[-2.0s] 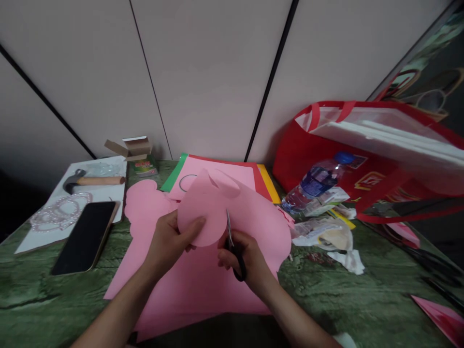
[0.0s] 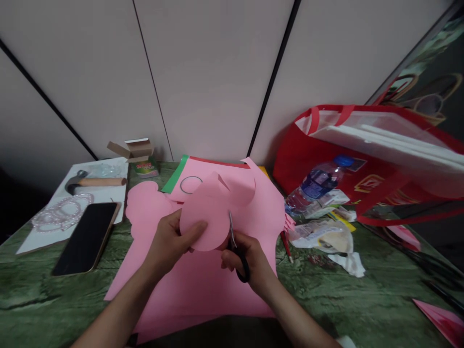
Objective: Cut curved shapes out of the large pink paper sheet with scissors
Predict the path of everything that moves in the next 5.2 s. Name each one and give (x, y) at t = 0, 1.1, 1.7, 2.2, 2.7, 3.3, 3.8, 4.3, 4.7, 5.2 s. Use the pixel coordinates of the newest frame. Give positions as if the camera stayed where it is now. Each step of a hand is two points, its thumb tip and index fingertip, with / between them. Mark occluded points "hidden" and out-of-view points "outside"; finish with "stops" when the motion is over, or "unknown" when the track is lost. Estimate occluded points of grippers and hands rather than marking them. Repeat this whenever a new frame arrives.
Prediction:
left hand: (205, 223)/(199, 229) (203, 219)/(198, 224) (201, 213)/(208, 212) (223, 238)/(223, 259) (226, 243)/(221, 255) (225, 241)/(222, 251) (225, 242)/(225, 248) (225, 242)/(224, 242) (226, 243)/(225, 251) (224, 241)/(222, 252)

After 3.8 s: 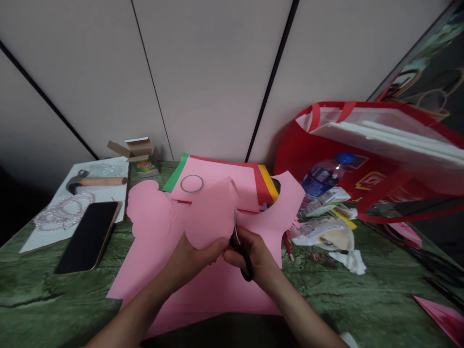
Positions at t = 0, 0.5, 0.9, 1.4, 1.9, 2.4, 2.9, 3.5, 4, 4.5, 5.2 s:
left hand: (225, 240)/(225, 246) (225, 241)/(224, 240) (226, 241)/(225, 249) (224, 239)/(222, 251) (222, 236)/(219, 251) (221, 238)/(216, 253) (220, 238)/(214, 254) (217, 226)/(214, 254) (221, 235)/(215, 257) stops

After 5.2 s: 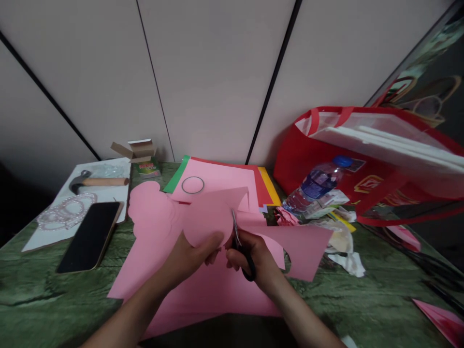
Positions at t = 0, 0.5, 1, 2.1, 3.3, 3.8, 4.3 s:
black-handled scissors: (239, 246) (239, 245) (238, 246) hidden (229, 258) (226, 260) (232, 256)
pink paper piece with rounded edge: (210, 217) (209, 216) (209, 216) (177, 191) (201, 211) (200, 212) (204, 219)
left hand: (219, 233)/(215, 254) (216, 234)/(210, 254) (215, 231)/(208, 253) (182, 200)/(189, 203) (207, 221)/(215, 220) (207, 223)/(208, 234) (212, 227)/(215, 236)
right hand: (224, 253)/(229, 250) (225, 252)/(229, 253) (226, 253)/(230, 255) (306, 347)/(267, 345) (214, 273)/(217, 260) (210, 276)/(214, 262) (218, 271)/(217, 256)

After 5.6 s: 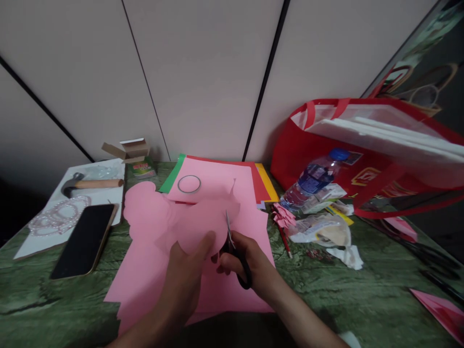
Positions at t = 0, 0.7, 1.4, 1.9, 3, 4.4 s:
left hand: (214, 231)/(218, 236) (211, 230)/(216, 245) (211, 233)/(214, 244) (212, 230)/(222, 254) (217, 234)/(219, 245) (216, 233)/(213, 260)

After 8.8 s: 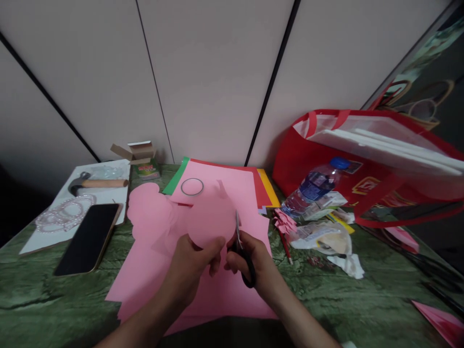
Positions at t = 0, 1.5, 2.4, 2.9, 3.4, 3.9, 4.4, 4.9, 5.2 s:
pink paper piece with rounded edge: (211, 221) (209, 219) (213, 219) (212, 218) (212, 219) (212, 218) (212, 216) (207, 214) (184, 210)
left hand: (223, 240)/(217, 270) (221, 233)/(217, 256) (224, 238)/(218, 260) (223, 236)/(219, 256) (223, 237)/(217, 259) (222, 234)/(215, 258) (220, 232)/(216, 247) (216, 227)/(218, 238) (203, 218)/(217, 214)
right hand: (222, 254)/(229, 251) (222, 254)/(229, 254) (223, 253)/(228, 246) (224, 252)/(230, 249) (225, 252)/(230, 249) (225, 253)/(231, 251) (223, 252)/(231, 251) (225, 248)/(232, 250) (226, 245)/(233, 249)

